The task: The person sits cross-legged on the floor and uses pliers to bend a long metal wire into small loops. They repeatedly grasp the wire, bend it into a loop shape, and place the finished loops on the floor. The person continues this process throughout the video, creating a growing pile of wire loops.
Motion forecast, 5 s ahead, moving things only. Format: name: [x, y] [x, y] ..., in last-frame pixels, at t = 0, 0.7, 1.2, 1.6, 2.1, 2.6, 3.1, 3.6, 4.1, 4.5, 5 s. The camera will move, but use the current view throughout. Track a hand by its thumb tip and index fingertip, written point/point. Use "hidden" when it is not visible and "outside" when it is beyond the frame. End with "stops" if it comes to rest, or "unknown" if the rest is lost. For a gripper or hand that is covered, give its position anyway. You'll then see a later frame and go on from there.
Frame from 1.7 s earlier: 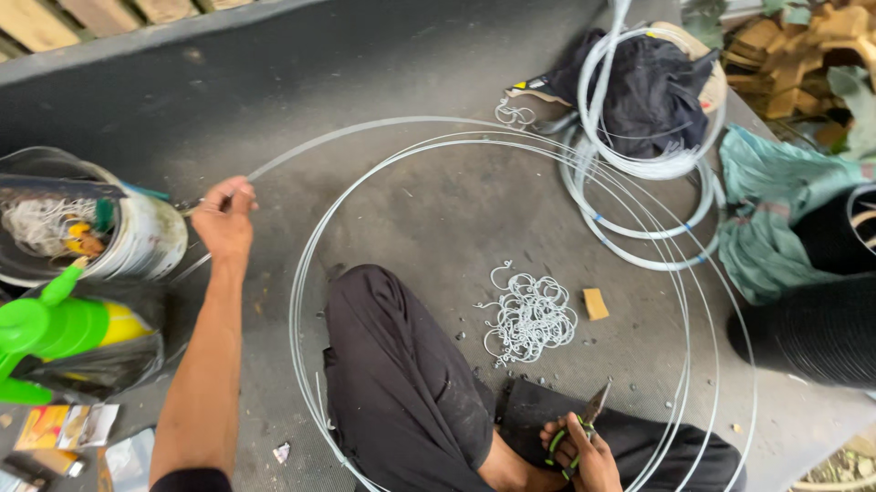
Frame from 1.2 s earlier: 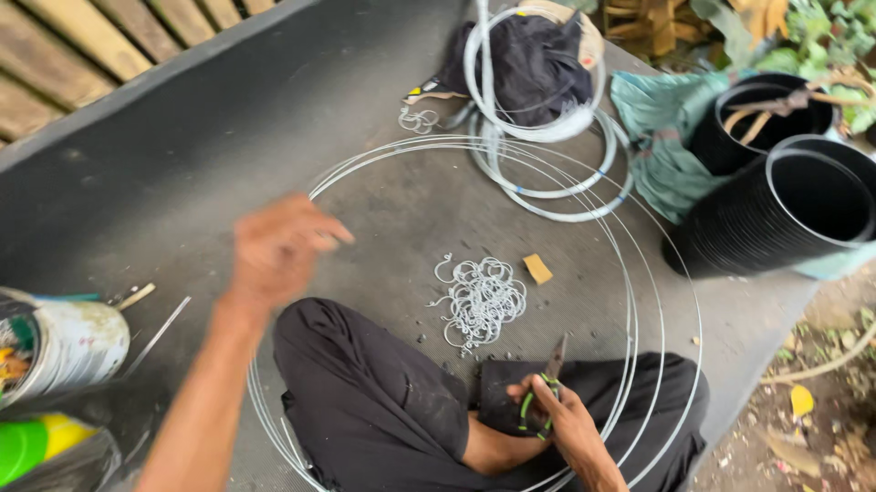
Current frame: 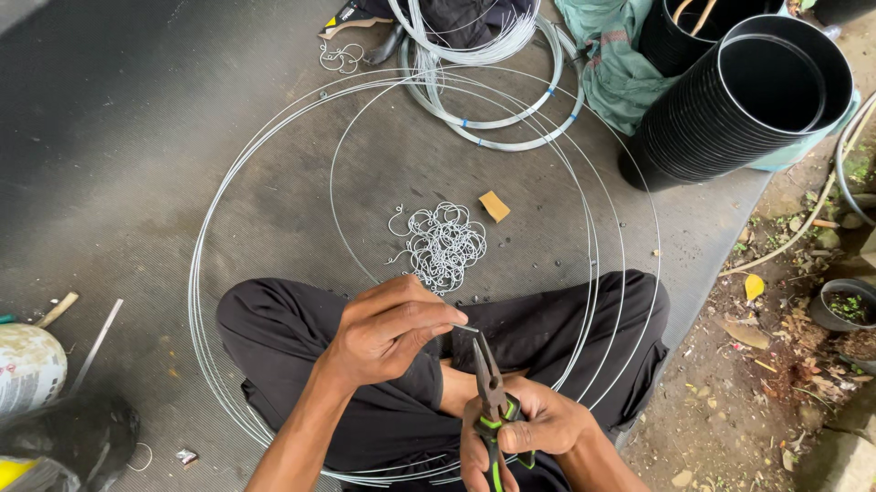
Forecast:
green and black needle-nose pliers: [495, 405] [533, 416] [567, 377] [569, 336] [570, 311] [562, 296] [569, 289] [518, 297] [507, 321] [490, 320] [499, 305]
long loosely coiled silver wire: [196, 273] [193, 266] [184, 266] [182, 263] [184, 266] [185, 258] [178, 274] stops
left hand: [452, 327]/[457, 314] [432, 309]/[425, 293] [461, 282]/[449, 272] [488, 266]/[463, 277] [506, 264]/[483, 307] [507, 266]/[489, 322] [474, 265]/[473, 257] [474, 294]/[472, 281] [469, 307]/[461, 283] [446, 277]/[454, 249] [451, 266]/[455, 241]
right hand: [510, 446]/[487, 456] [549, 488]/[533, 474] [535, 363]/[552, 360] [546, 295]/[563, 305] [560, 262]/[571, 279] [559, 254]/[566, 267] [546, 266]/[567, 267] [492, 292]/[509, 273] [480, 337]/[502, 328] [468, 348]/[478, 334] [490, 304]/[515, 285]

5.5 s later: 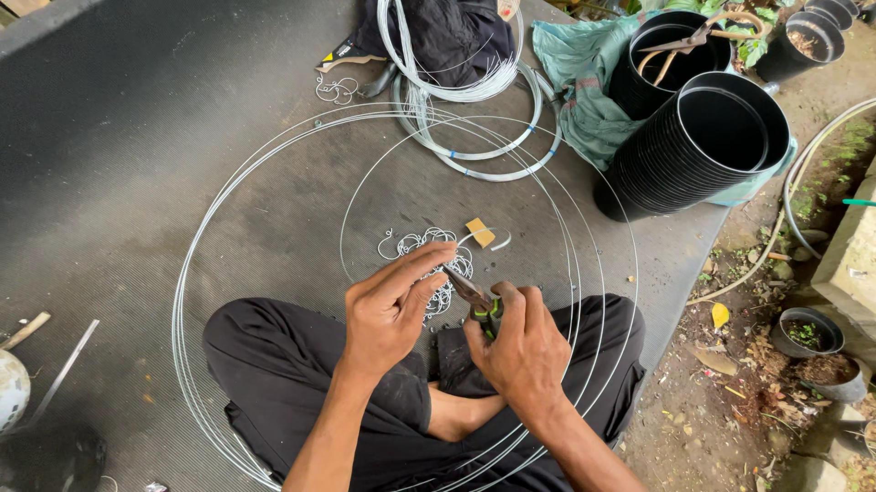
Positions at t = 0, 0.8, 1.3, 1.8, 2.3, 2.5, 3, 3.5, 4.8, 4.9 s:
green and black needle-nose pliers: [480, 303] [489, 354] [493, 318] [500, 298] [499, 321] [497, 366] [479, 358] [462, 339] stops
long loosely coiled silver wire: [181, 290] [182, 287] [180, 286] [176, 297] [174, 299] [174, 296] [177, 296] [158, 365] [166, 391] [190, 424]
left hand: [442, 274]/[445, 247] [415, 304]/[429, 284] [418, 276]/[428, 248] [432, 276]/[445, 245] [434, 287]/[448, 264] [430, 308]/[444, 290] [437, 306]/[435, 288] [403, 299]/[409, 284] [378, 283]/[383, 267] [379, 282]/[383, 265]
right hand: [476, 311]/[502, 285] [536, 410]/[495, 379] [494, 362]/[510, 310] [513, 318]/[529, 275] [508, 363]/[513, 318] [538, 457]/[482, 415] [496, 394]/[498, 346] [492, 297]/[464, 267] [479, 284]/[471, 267] [485, 322]/[469, 292]

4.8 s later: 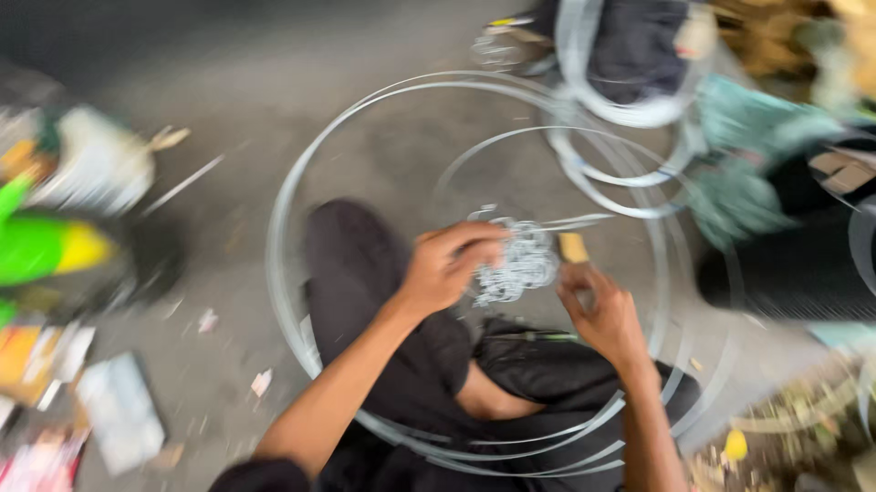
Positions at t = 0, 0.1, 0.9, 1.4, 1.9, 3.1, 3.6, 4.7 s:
green and black needle-nose pliers: [545, 336] [545, 336] [573, 296] [598, 266] [620, 265] [604, 282] [574, 292] [544, 268]
long loosely coiled silver wire: [276, 253] [279, 290] [284, 245] [337, 167] [346, 167] [339, 171] stops
left hand: [495, 248]/[507, 236] [496, 248]/[507, 234] [505, 235]/[518, 222] [521, 242]/[528, 229] [548, 261]/[556, 249] [533, 283]/[540, 280] [548, 284]/[575, 239] [558, 203]/[550, 230]
right hand: [569, 294]/[566, 275] [544, 332]/[540, 297] [564, 314]/[548, 303] [558, 281]/[547, 261] [592, 287]/[615, 238] [567, 288]/[603, 258] [560, 301]/[576, 262] [535, 282]/[535, 243]

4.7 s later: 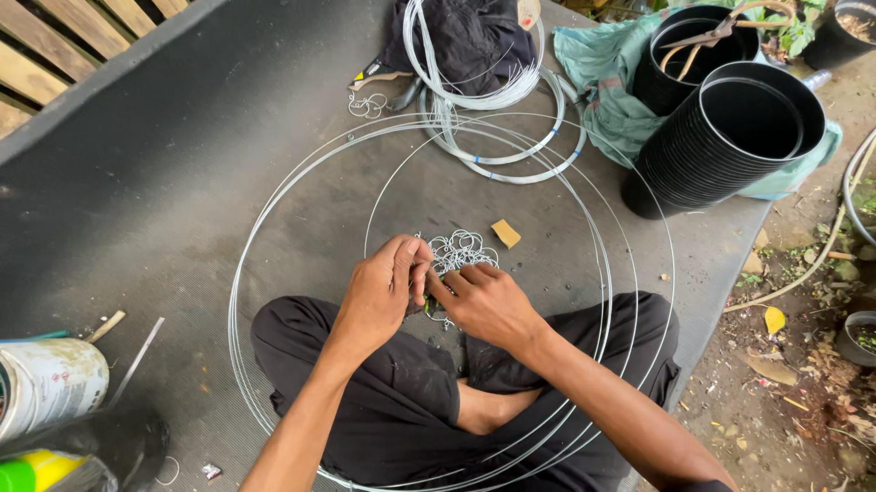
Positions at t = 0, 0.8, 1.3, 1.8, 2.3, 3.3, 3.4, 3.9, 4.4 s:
green and black needle-nose pliers: [430, 297] [516, 311] [526, 291] [535, 284] [531, 294] [527, 309] [526, 307] [538, 347] [553, 427]
small bent wire hook: hidden [452, 288] [475, 310] [491, 332] [493, 318] [465, 336] [464, 345] [447, 386] [463, 434]
left hand: [410, 239]/[425, 260] [430, 260]/[445, 269] [447, 266]/[468, 282] [474, 287]/[493, 285] [476, 294]/[488, 287] [466, 315]/[474, 310] [464, 316]/[471, 307] [476, 342]/[478, 315] [506, 410]/[527, 399]
right hand: [450, 303]/[430, 272] [504, 326]/[494, 333] [538, 307]/[531, 268] [557, 296]/[547, 251] [537, 307]/[543, 273] [551, 317]/[549, 282] [550, 315]/[548, 281] [532, 375]/[550, 381] [559, 424]/[563, 470]

